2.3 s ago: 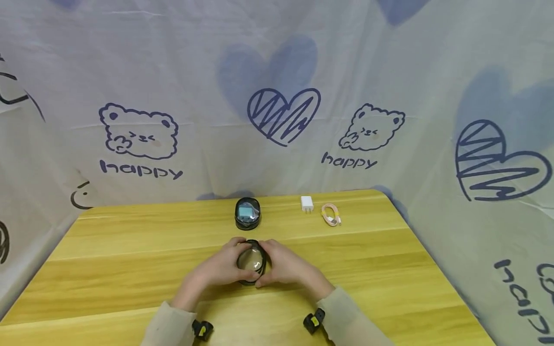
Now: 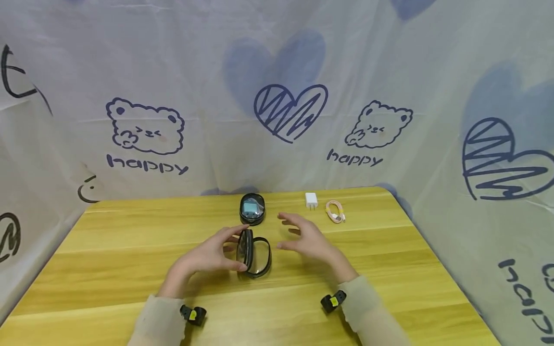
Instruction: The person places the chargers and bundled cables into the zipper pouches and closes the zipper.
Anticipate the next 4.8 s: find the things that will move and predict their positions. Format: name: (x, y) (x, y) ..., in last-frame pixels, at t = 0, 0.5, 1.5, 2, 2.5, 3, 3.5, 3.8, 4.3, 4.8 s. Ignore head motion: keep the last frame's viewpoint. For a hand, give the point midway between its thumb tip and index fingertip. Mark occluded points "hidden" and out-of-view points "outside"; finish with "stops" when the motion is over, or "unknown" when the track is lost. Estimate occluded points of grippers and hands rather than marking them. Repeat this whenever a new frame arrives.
coiled pink cable: (335, 211) (335, 212) (335, 212) (334, 215) (331, 220) (322, 216) (304, 213) (289, 216) (269, 231) (267, 243)
right hand: (275, 226) (311, 203) (328, 209) (328, 213) (325, 217) (317, 213) (299, 212) (285, 215) (266, 229) (263, 240)

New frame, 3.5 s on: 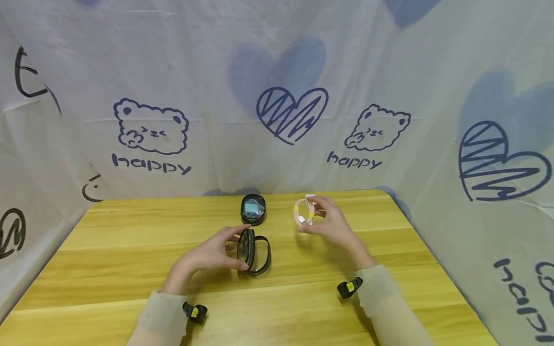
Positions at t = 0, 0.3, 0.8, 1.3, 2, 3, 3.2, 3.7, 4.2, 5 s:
coiled pink cable: (304, 212) (290, 215) (270, 229) (268, 241) (268, 255) (264, 256) (263, 256) (263, 255) (264, 256) (264, 261)
right hand: (300, 212) (285, 215) (267, 228) (263, 239) (261, 253) (262, 250) (261, 252) (261, 251) (262, 250) (294, 204)

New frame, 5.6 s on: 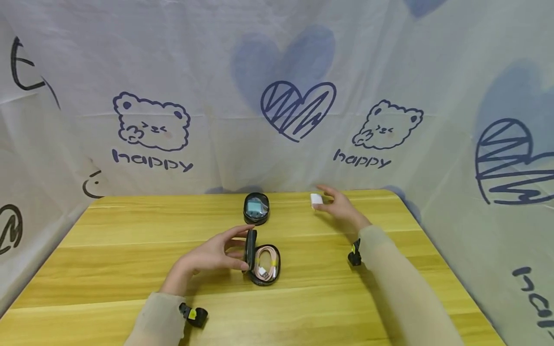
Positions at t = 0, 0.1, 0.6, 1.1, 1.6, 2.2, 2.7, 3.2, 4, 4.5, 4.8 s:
white charger: (317, 199) (317, 199) (317, 200) (317, 204) (318, 211) (307, 211) (294, 214) (278, 227) (268, 255) stops
right hand: (312, 194) (312, 195) (311, 197) (311, 203) (313, 208) (304, 209) (291, 212) (274, 226) (264, 252) stops

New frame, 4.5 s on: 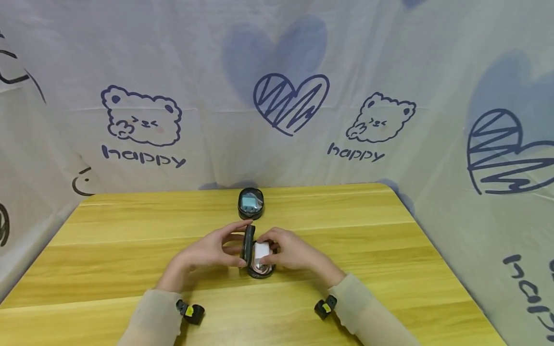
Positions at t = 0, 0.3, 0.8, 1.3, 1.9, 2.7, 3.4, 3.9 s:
coiled pink cable: (261, 264) (261, 264) (261, 264) (263, 263) (265, 261) (266, 257) (265, 257) (272, 256)
left hand: (249, 237) (253, 237) (259, 240) (264, 247) (265, 250) stops
right hand: (259, 247) (259, 245) (273, 225) (268, 236) (270, 240) (272, 238) (274, 242) (279, 230)

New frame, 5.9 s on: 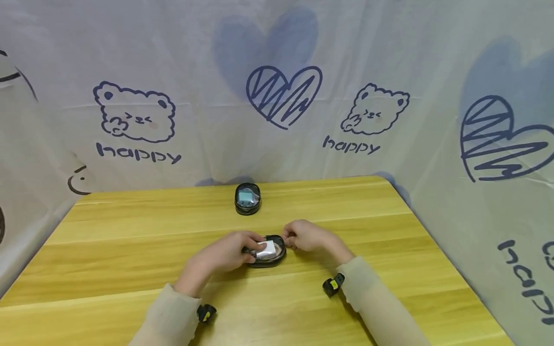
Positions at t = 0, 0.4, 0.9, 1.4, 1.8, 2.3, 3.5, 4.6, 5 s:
right hand: (284, 239) (287, 242) (288, 246) (288, 246) (288, 247) (289, 250) (283, 242) stops

